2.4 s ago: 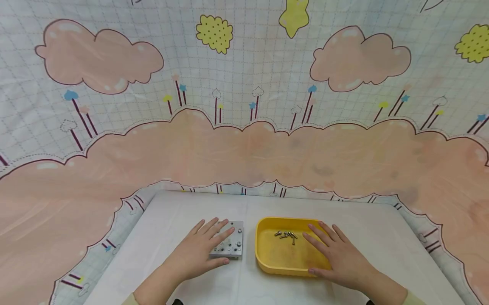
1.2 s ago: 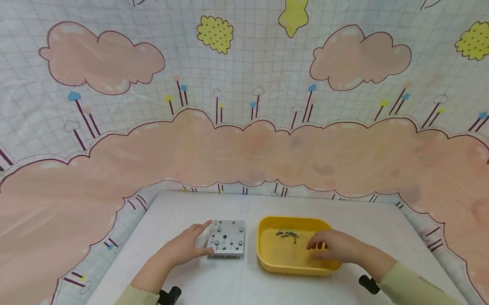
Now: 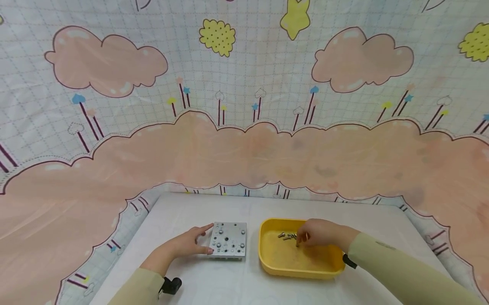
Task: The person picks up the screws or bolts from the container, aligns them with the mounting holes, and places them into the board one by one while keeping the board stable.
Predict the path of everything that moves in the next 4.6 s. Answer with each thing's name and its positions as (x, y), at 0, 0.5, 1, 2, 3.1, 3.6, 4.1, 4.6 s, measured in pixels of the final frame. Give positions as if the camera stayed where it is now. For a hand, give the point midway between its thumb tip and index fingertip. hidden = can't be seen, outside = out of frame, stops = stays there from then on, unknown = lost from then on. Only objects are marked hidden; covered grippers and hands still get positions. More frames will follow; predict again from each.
small metal screw: (297, 243) hidden hidden hidden (283, 228) (264, 224) (247, 220) (234, 220)
right hand: (295, 246) (293, 246) (292, 245) (288, 245) (278, 229) (259, 222) (242, 218) (230, 216)

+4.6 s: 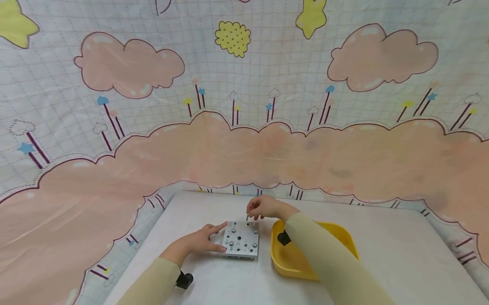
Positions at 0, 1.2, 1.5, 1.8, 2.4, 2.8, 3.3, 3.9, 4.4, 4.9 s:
small metal screw: (247, 219) (236, 220) stops
right hand: (243, 215) (232, 218) (231, 220) (230, 223) (231, 216) (248, 213) (281, 222) (300, 233) (307, 241) (306, 243)

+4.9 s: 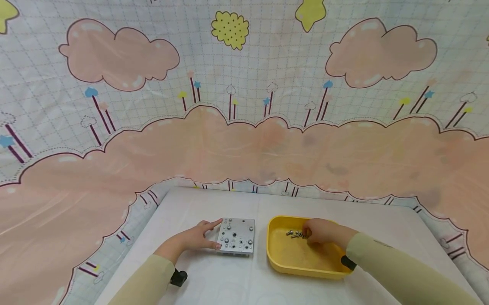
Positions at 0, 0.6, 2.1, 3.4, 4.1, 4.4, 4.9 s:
small metal screw: (306, 236) hidden (290, 224) (246, 217) (244, 219) stops
right hand: (302, 240) (303, 240) (284, 224) (241, 215) (240, 217) (239, 219) (236, 219)

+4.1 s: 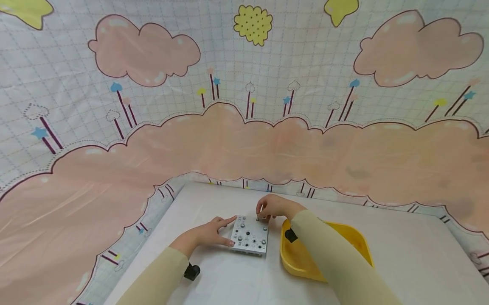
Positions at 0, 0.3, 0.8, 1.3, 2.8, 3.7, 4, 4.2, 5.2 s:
right hand: (253, 216) (253, 218) (250, 218) (258, 213) (313, 238) (312, 242) stops

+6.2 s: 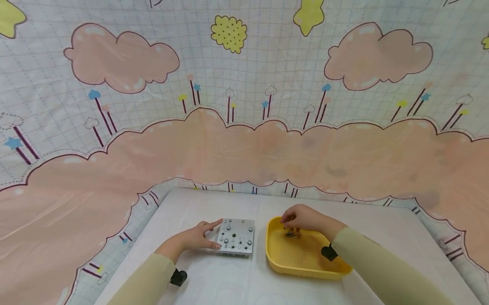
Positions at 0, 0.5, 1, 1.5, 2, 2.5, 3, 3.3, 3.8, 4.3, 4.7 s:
small metal screw: (283, 225) (269, 220) (254, 218) (238, 218) (230, 218) (225, 219) stops
right hand: (277, 225) (262, 219) (247, 216) (231, 216) (224, 216) (220, 220) (219, 222) (219, 223) (220, 222) (223, 217) (234, 215)

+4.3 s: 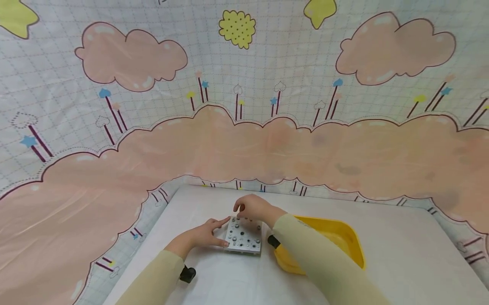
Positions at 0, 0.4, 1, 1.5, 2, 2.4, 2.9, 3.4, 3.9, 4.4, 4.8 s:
small metal screw: hidden hidden (307, 235) (307, 235) (307, 235) (307, 234) (305, 233) (302, 232) (298, 227) (284, 221) (262, 222)
right hand: (231, 215) (242, 212) (276, 219) (297, 230) (301, 236) (306, 238) (306, 240) (299, 237) (293, 229) (278, 221) (256, 221)

